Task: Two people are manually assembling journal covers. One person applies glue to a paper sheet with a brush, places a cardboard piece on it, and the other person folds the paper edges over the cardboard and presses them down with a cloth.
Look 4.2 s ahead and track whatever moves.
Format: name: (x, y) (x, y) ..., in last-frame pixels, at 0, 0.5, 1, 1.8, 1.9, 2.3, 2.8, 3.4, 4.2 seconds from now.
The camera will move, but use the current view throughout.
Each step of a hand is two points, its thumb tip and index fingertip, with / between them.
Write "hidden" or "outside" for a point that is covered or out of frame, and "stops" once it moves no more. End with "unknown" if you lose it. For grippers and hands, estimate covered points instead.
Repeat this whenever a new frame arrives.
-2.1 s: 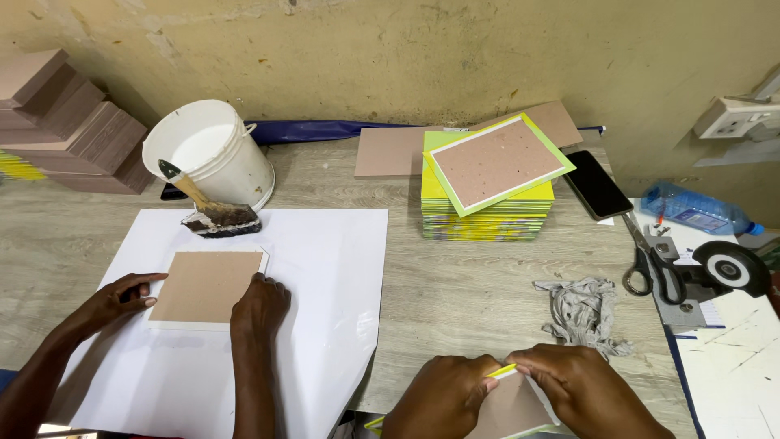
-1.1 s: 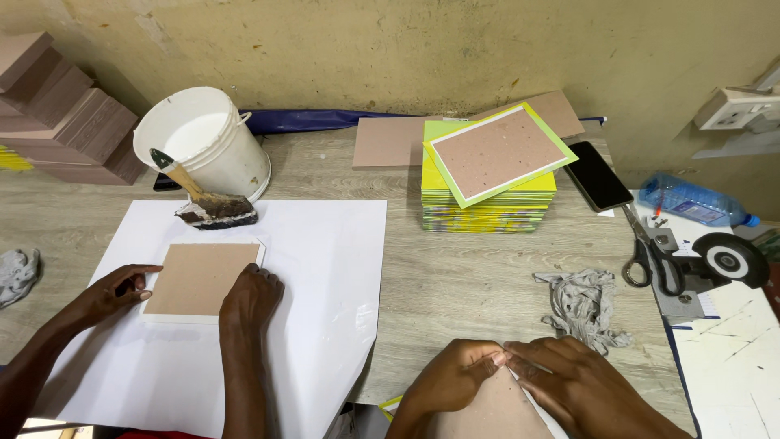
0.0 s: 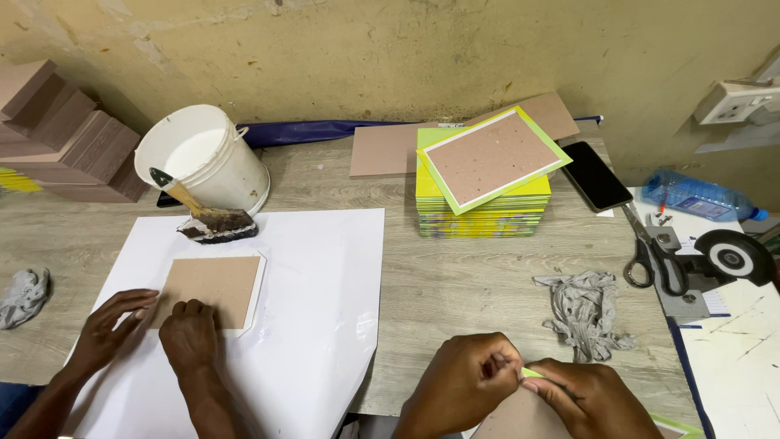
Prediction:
yellow-green journal cover with cardboard backing: (522, 417) (532, 417) (534, 419) (512, 390) (499, 392) (483, 405) (481, 350) (483, 360) (463, 365)
crumpled grey cloth: (584, 313) (584, 313) (584, 313) (584, 313) (584, 313) (584, 313) (584, 313) (584, 313) (561, 330)
left hand: (514, 378)/(519, 382) (522, 375)/(527, 377) (527, 371)/(519, 382) (449, 350)/(457, 369) (447, 347)/(442, 375) (445, 363)/(421, 370) (462, 320)/(459, 285) (481, 339)/(483, 301) (466, 359)/(478, 339)
right hand: (531, 391)/(525, 392) (538, 387)/(539, 401) (530, 387)/(529, 406) (574, 344)/(561, 344) (562, 353)/(548, 356) (531, 373)/(534, 387) (518, 321)/(517, 305) (482, 353)/(512, 319) (523, 368)/(525, 369)

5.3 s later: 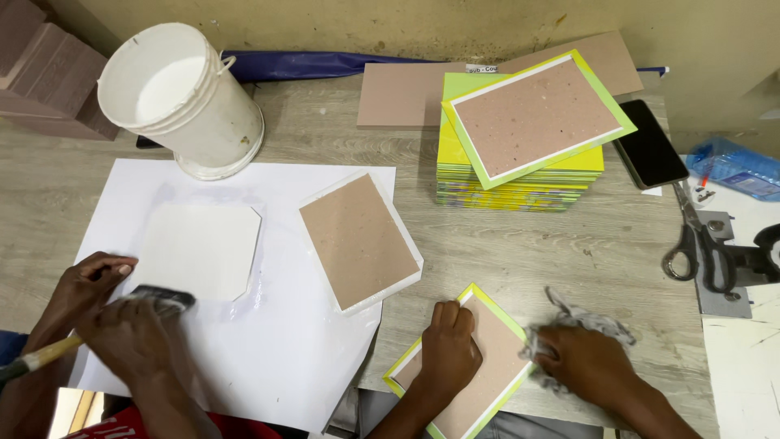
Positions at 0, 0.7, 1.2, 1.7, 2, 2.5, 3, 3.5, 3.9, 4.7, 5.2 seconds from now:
yellow-green journal cover with cardboard backing: (467, 366) (479, 358) (530, 319) (528, 320) (516, 330) (536, 273) (518, 259) (535, 239) (527, 139) stops
yellow-green journal cover with cardboard backing: (360, 241) (360, 241) (360, 241) (360, 241) (360, 241) (360, 241) (360, 241) (360, 241) (360, 241) (360, 241) (384, 230)
crumpled grey cloth: (576, 337) (662, 338) stops
left hand: (460, 348)/(468, 338) (473, 324)/(462, 297) (490, 324)/(495, 324) (476, 325)/(495, 316) (454, 323)/(480, 311) (515, 364)/(508, 348) (457, 331)/(473, 362) (376, 321)/(401, 325) (198, 271)/(215, 270) (202, 305)/(211, 315) (1, 274)/outside
right hand: (540, 361)/(540, 349) (556, 361)/(546, 350) (587, 342)/(576, 319) (587, 349)/(603, 318) (602, 326)/(566, 314) (595, 318)/(571, 340) (571, 343)/(556, 357) (614, 338)/(588, 331) (647, 194)/(644, 170) (584, 337)/(580, 325) (585, 320)/(579, 311)

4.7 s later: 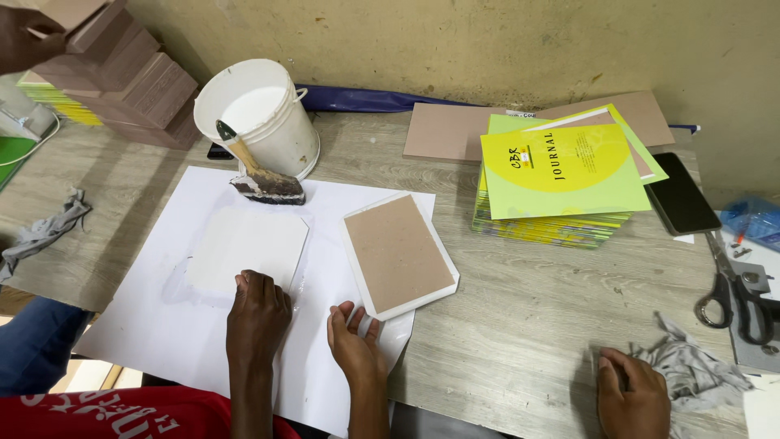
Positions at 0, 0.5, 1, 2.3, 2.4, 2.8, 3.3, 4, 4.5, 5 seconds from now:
yellow-green journal cover with cardboard backing: (399, 255) (428, 243) (510, 370) (516, 380) (517, 385) (515, 387) (518, 387) (518, 384) (520, 395) (519, 383)
crumpled grey cloth: (689, 372) (689, 372) (689, 372) (707, 350) (681, 333) (610, 322) (650, 346) (613, 332) (500, 273) (665, 352)
left hand: (255, 292)/(261, 303) (123, 234)/(119, 234) (445, 382)/(457, 359) (534, 364)/(557, 339) (533, 365)/(557, 341) (528, 359)/(533, 348) (531, 363)/(541, 326) (529, 351)/(517, 318) (493, 351)/(501, 338) (492, 350)/(504, 339)
right hand: (609, 371)/(606, 359) (612, 354)/(605, 345) (573, 400)/(550, 374) (637, 383)/(650, 350) (636, 357)/(631, 334) (588, 358)/(584, 364) (637, 379)/(636, 394) (586, 367)/(585, 381) (493, 308)/(485, 311) (657, 390)/(638, 395)

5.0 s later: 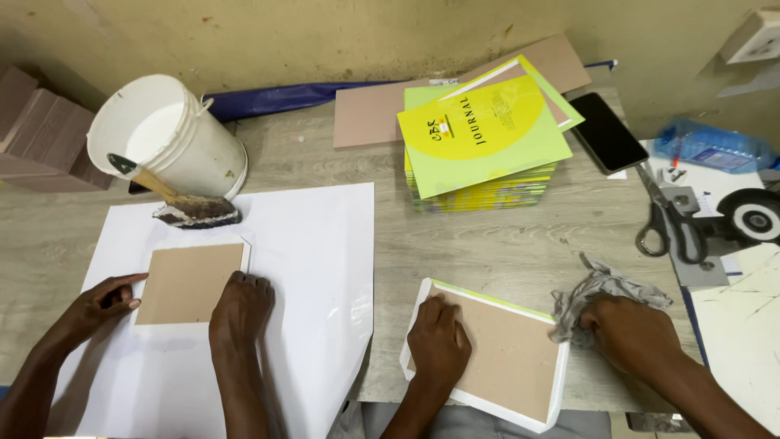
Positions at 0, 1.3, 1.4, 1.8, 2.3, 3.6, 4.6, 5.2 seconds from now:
yellow-green journal cover with cardboard backing: (487, 354) (472, 348) (482, 358) (517, 377) (510, 341) (518, 364) (526, 371) (521, 366)
crumpled grey cloth: (607, 296) (633, 263) (633, 263) (633, 263) (633, 263) (538, 235) (510, 272) (504, 270)
left hand: (450, 330)/(459, 317) (432, 333)/(450, 317) (437, 339)/(459, 322) (462, 343)/(471, 338) (466, 313)/(478, 294) (512, 353)/(514, 308) (498, 345)/(490, 330) (500, 356)/(480, 323)
right hand: (607, 333)/(593, 342) (561, 290)/(550, 285) (547, 300)/(549, 271) (540, 358)/(548, 329) (543, 325)/(548, 299) (508, 299)/(507, 271) (509, 328)/(511, 336) (505, 328)/(493, 328)

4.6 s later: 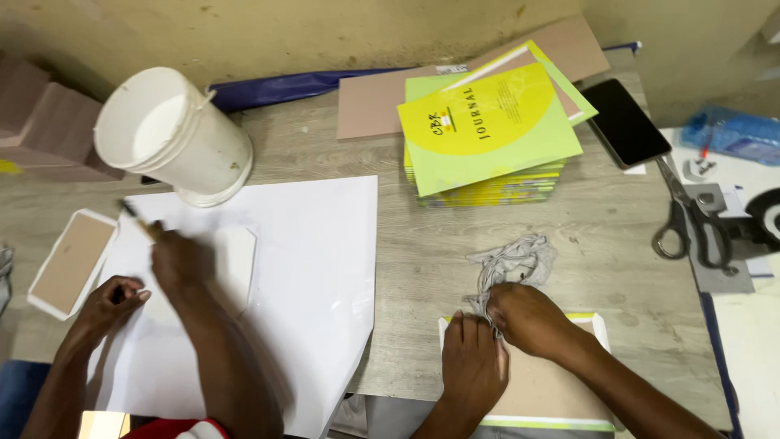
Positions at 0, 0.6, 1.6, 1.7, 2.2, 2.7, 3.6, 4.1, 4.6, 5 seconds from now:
yellow-green journal cover with cardboard backing: (526, 372) (521, 366) (548, 381) (568, 379) (521, 389) (525, 390) (505, 389) (508, 394) (515, 390) (498, 390)
crumpled grey cloth: (512, 268) (506, 267) (618, 266) stops
left hand: (498, 344)/(490, 329) (501, 355)/(480, 321) (532, 323)/(512, 340) (528, 328)/(512, 348) (451, 343)/(455, 372) (451, 350)/(466, 362) (427, 334)/(440, 368) (434, 347)/(452, 374) (439, 352)/(463, 365) (422, 344)/(443, 357)
right hand: (511, 325)/(512, 334) (507, 326)/(494, 325) unknown

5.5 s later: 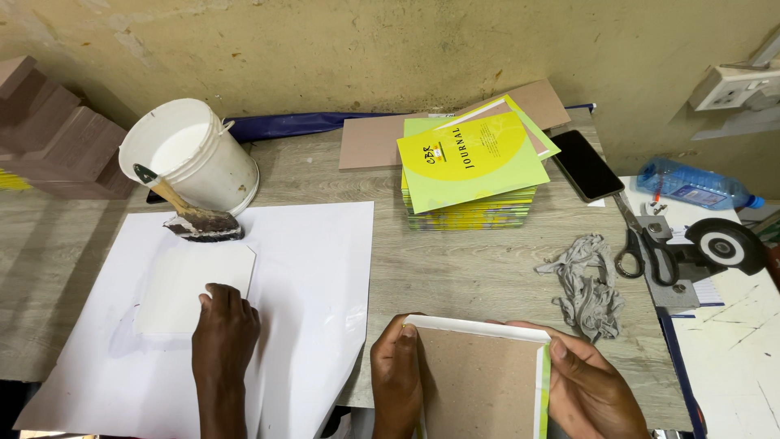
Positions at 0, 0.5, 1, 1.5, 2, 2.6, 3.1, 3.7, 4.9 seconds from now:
yellow-green journal cover with cardboard backing: (480, 380) (481, 382) (483, 382) (465, 354) (480, 340) (468, 349) (453, 351) (455, 361) (458, 355)
crumpled grey cloth: (584, 284) (584, 284) (584, 284) (584, 284) (584, 284) (584, 284) (562, 264) (464, 243) (575, 308)
left hand: (411, 332)/(425, 353) (411, 344)/(429, 343) (415, 332)/(412, 373) (426, 296)/(412, 315) (450, 300)/(442, 274) (482, 315)/(483, 281) (475, 331)/(489, 305) (459, 341)/(473, 324) (423, 325)/(439, 311)
right hand: (554, 352)/(517, 331) (553, 339)/(513, 327) (548, 334)/(515, 325) (522, 305)/(507, 312) (507, 286)/(501, 276) (486, 328)/(497, 299) (554, 317)/(538, 293) (453, 283)/(441, 275) (558, 334)/(558, 344)

